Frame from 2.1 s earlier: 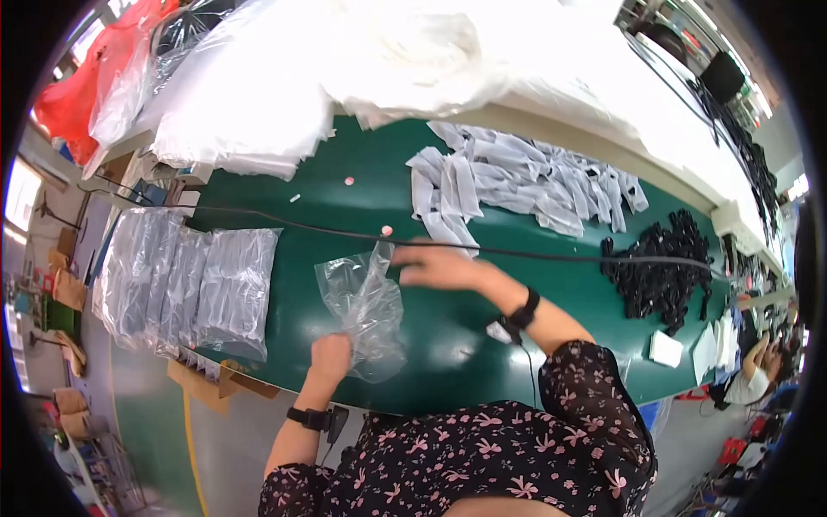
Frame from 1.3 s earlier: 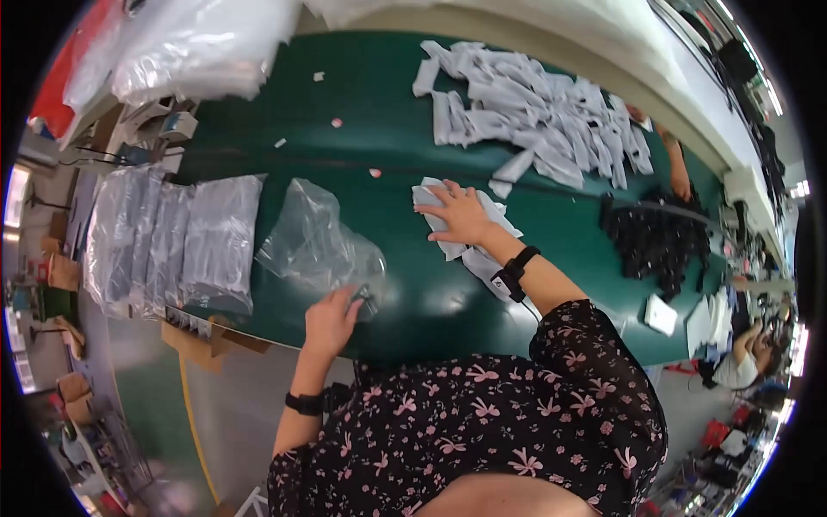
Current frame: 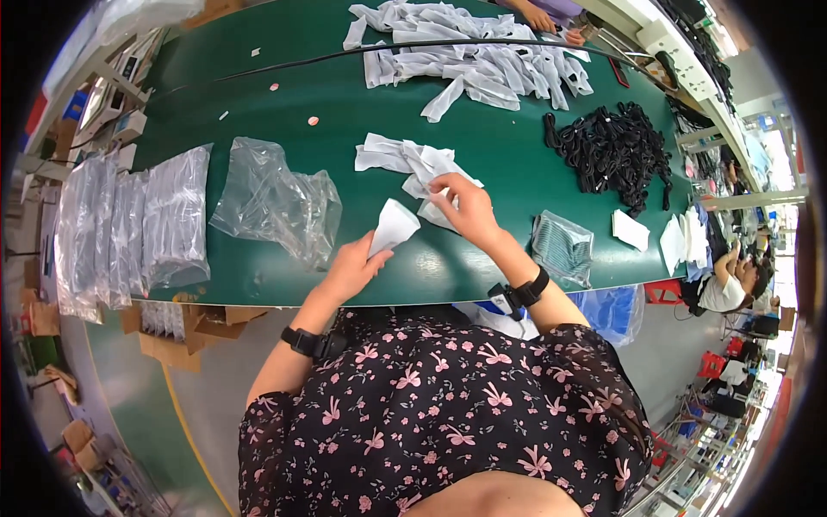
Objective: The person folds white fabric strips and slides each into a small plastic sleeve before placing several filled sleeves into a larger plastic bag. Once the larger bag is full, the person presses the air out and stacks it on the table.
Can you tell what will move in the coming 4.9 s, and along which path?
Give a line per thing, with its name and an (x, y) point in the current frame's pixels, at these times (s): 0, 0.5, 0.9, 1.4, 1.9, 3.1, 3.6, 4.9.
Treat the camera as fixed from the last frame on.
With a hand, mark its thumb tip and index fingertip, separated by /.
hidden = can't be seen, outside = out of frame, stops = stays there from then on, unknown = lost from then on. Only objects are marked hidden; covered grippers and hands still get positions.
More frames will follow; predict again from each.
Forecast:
white filled sleeve: (393, 227) (431, 264) (434, 263) (433, 259) (418, 288) (419, 274) (426, 278) (429, 286)
white filled sleeve: hidden (400, 193) (404, 236) (428, 246) (416, 275) (418, 261) (425, 266) (428, 277)
white filled sleeve: hidden hidden (465, 207) (460, 207) (399, 237) (417, 249) (424, 255) (424, 265)
white filled sleeve: hidden hidden hidden hidden hidden (441, 177) (450, 176) (415, 250)
left hand: (393, 259)/(383, 238) (421, 283)/(410, 274) (415, 271)/(414, 259) (409, 273)/(413, 257) (396, 297)/(405, 269) (409, 284)/(403, 248) (414, 289)/(411, 248) (416, 291)/(412, 258)
right hand: (432, 204)/(433, 195) (428, 186)/(428, 184) (430, 230)/(430, 233) (470, 213)/(475, 206) (424, 223)/(413, 208) (458, 204)/(460, 191) (433, 152)/(436, 144) (445, 256)/(441, 250)

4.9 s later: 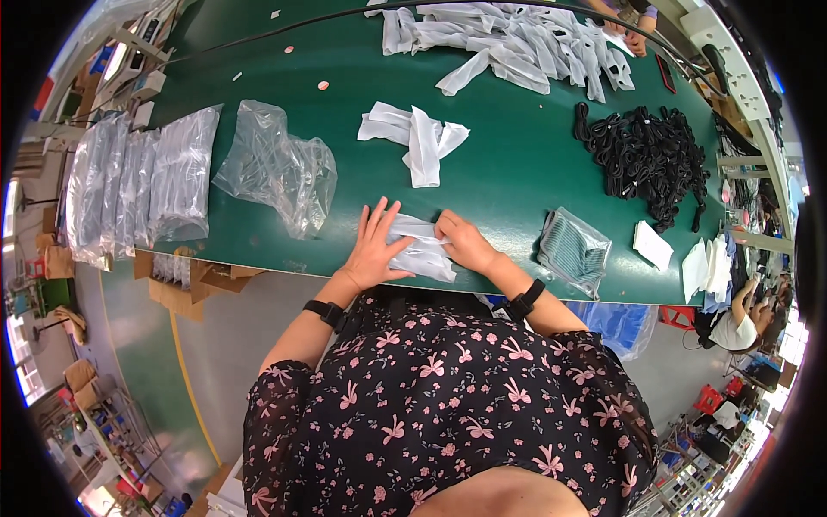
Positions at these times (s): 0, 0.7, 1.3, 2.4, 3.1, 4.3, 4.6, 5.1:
clear plastic bag: (277, 165) (277, 165) (277, 165) (277, 165) (267, 199) (275, 176) stops
white filled sleeve: (424, 269) (428, 264) (427, 267) (405, 230) hidden hidden hidden hidden
white filled sleeve: (424, 258) (429, 252) (427, 255) (404, 220) hidden hidden hidden hidden
white filled sleeve: (424, 246) (432, 238) (429, 243) (405, 210) hidden hidden hidden hidden
white filled sleeve: (415, 229) (433, 225) (429, 232) (402, 201) hidden hidden hidden hidden
white filled sleeve: (424, 149) (426, 147) (418, 216) (397, 192) hidden hidden hidden hidden
left hand: (409, 271)/(410, 237) (415, 272)/(415, 228) (413, 265)/(414, 219) (389, 251)/(370, 209) (301, 230)/(308, 212) (339, 262)/(353, 229) (387, 231)/(385, 200) (408, 176)/(413, 152)
right hand: (446, 239)/(442, 232) (436, 173)/(443, 175) (447, 220)/(441, 214) (422, 241)/(417, 195) (289, 208)/(299, 181) (474, 84)/(494, 60) (494, 57)/(510, 39) (465, 121)/(474, 107)

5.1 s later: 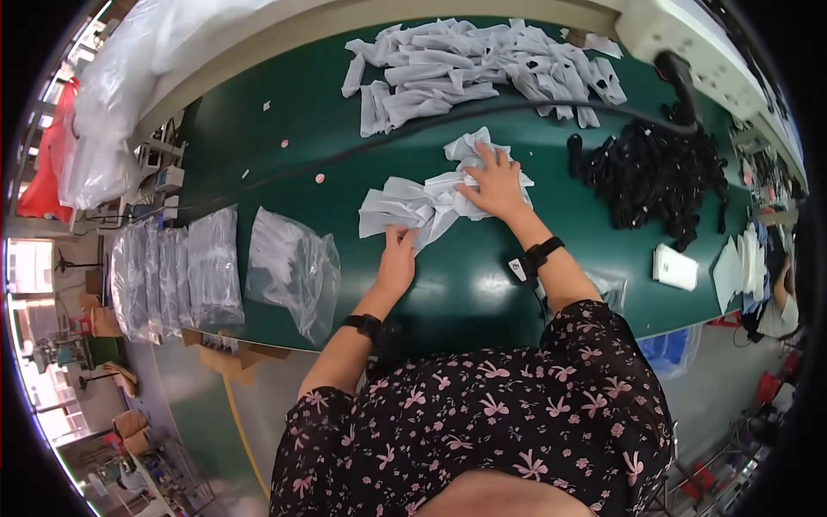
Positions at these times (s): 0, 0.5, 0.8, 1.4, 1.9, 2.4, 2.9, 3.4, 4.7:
white filled sleeve: (433, 226) (412, 283) (405, 303) (375, 297) (406, 323) (416, 315) (428, 334) (427, 331) (420, 334)
white filled sleeve: hidden (387, 245) (387, 245) (380, 244) (404, 275) (423, 294) (436, 318) (436, 314) (427, 317)
white filled sleeve: hidden hidden hidden (497, 249) (497, 249) (497, 249) (429, 254) (430, 297) (427, 306)
white filled sleeve: hidden (396, 211) (396, 211) (396, 211) (396, 211) (396, 211) (396, 211) (396, 211) (370, 280)
left hand: (416, 253)/(416, 231) (393, 293)/(393, 279) (360, 289)/(359, 276) (387, 315)/(381, 296) (394, 326)/(398, 315) (404, 319)/(405, 303) (417, 334)/(421, 313) (415, 324)/(419, 306) (411, 334)/(412, 307)
right hand: (461, 189)/(468, 171) (407, 294)/(401, 281) (404, 305)/(398, 299) (400, 252)/(401, 240) (430, 275)/(433, 271) (449, 284)/(448, 279) (464, 250)/(462, 247) (450, 290)/(451, 286) (390, 257)/(380, 257)

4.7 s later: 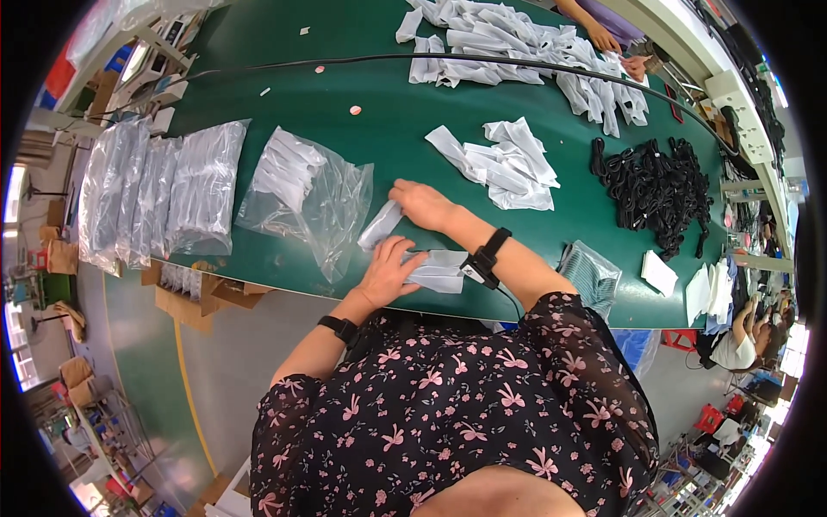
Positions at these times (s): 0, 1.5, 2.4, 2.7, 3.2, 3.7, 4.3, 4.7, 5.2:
clear plastic bag: (306, 198) (306, 198) (306, 198) (306, 198) (292, 197) (286, 206) (289, 216) (286, 201) (297, 209)
white filled sleeve: (437, 283) (441, 278) (431, 259) (399, 255) hidden hidden hidden hidden hidden
white filled sleeve: (437, 270) (443, 264) (431, 250) (402, 243) hidden hidden hidden hidden hidden
white filled sleeve: (439, 258) (447, 252) (431, 243) (402, 234) hidden hidden hidden hidden hidden
white filled sleeve: (381, 224) (444, 239) (432, 235) (399, 224) hidden hidden hidden hidden hidden
white filled sleeve: (452, 151) (439, 226) (432, 228) (394, 214) hidden hidden hidden hidden hidden
left hand: (414, 287)/(424, 257) (424, 273)/(433, 235) (426, 256)/(423, 230) (340, 255)/(324, 245) (316, 245)/(312, 241) (320, 247)/(314, 244) (340, 270)/(334, 269) (333, 275)/(326, 273) (356, 276)/(353, 271)
right hand: (407, 203)/(397, 201) (454, 229)/(463, 229) (433, 266)/(428, 225) (414, 255)/(412, 208) (331, 225)/(330, 222) (303, 248)/(307, 212) (289, 242)/(294, 215) (291, 237)/(290, 231) (468, 175)/(469, 149)

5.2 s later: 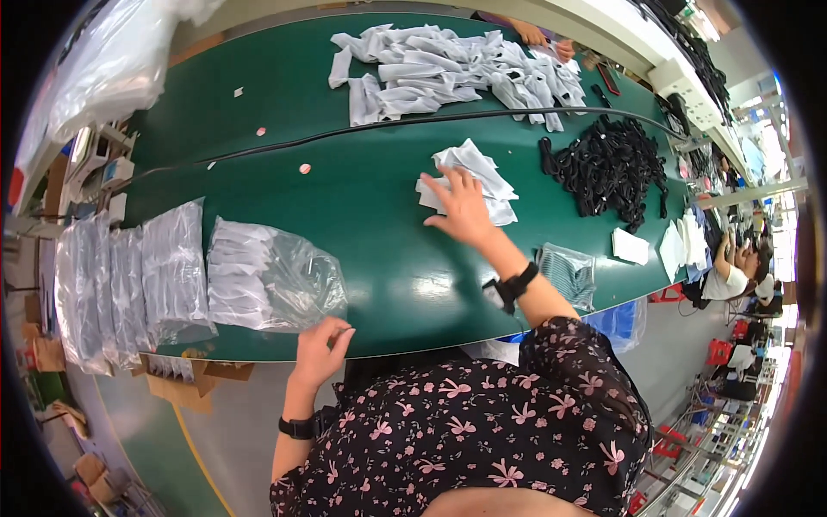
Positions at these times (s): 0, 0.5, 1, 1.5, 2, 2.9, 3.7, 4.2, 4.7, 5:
white filled sleeve: hidden (457, 194) (447, 255) (434, 287) (426, 312) (435, 312) (449, 320) (445, 315) (453, 327) (458, 332)
white filled sleeve: hidden hidden hidden (475, 235) (417, 286) (434, 299) (449, 304) (448, 303) (456, 315) (460, 322)
white filled sleeve: hidden hidden hidden (477, 217) (477, 217) (477, 217) (430, 269) (446, 288) (456, 303) (459, 312)
white filled sleeve: hidden hidden hidden hidden (487, 232) (487, 232) (487, 232) (487, 232) (467, 269) (460, 296)
left hand: (348, 333)/(344, 329) (409, 294)/(405, 287) (436, 277)/(423, 253) (405, 301)/(418, 277) (403, 330)/(406, 311) (413, 319)/(416, 302) (426, 324)/(436, 303) (422, 322)/(433, 298) (432, 332)/(446, 300) (438, 325)/(454, 299)
right hand: (431, 209)/(428, 184) (451, 175)/(454, 170) (465, 228)/(457, 233) (467, 234)/(476, 230) (439, 285)/(439, 270) (458, 292)/(449, 277) (462, 268)/(460, 263) (478, 265)/(485, 267) (488, 290)/(493, 287) (476, 302)/(475, 298)

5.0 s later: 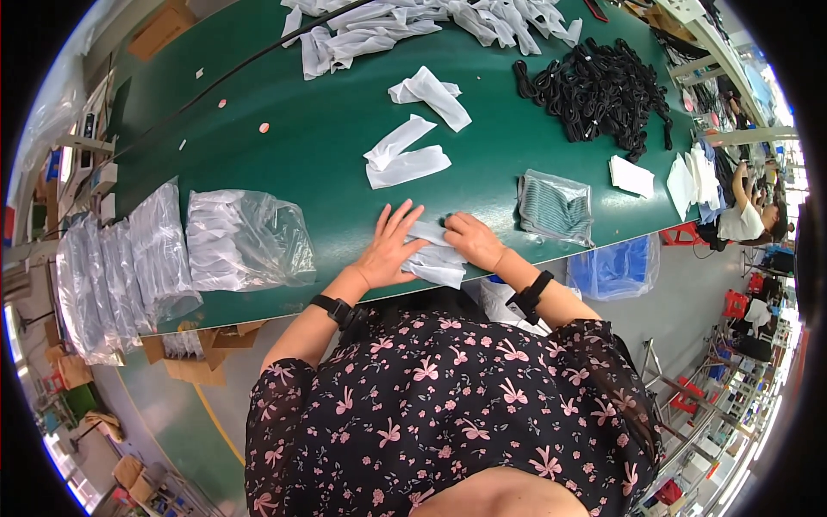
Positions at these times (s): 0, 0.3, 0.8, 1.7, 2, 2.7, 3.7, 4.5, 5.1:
clear plastic bag: (248, 240) (248, 240) (248, 240) (248, 240) (248, 240) (248, 240) (248, 240) (222, 251) (223, 238)
white filled sleeve: (435, 274) (437, 273) (437, 272) (433, 261) (435, 259) (423, 252) (383, 226) hidden hidden
white filled sleeve: (437, 264) (438, 260) (438, 258) (435, 248) (437, 247) (423, 244) (386, 217) hidden hidden
white filled sleeve: (438, 253) (441, 248) (441, 245) (435, 236) (436, 234) (422, 235) (389, 208) hidden hidden
white filled sleeve: (433, 235) (438, 235) (439, 232) (436, 224) (434, 222) (420, 227) (395, 198) hidden hidden
white filled sleeve: (408, 167) (408, 167) (394, 188) (430, 210) (424, 208) (418, 217) (401, 188) hidden hidden
left hand: (415, 268)/(427, 239) (416, 273)/(426, 242) (417, 273)/(423, 232) (415, 264)/(417, 222) (416, 259)/(419, 217) (416, 260)/(412, 219) (301, 253)/(265, 232) (291, 249)/(285, 240) (283, 256)/(280, 249)
right hand: (456, 241)/(453, 236) (447, 217)/(445, 208) (396, 178)/(394, 167) (468, 194)/(471, 190) (455, 213)/(446, 208) (429, 261)/(415, 214) (400, 234)/(409, 192) (257, 259)/(236, 226) (239, 253)/(220, 221)

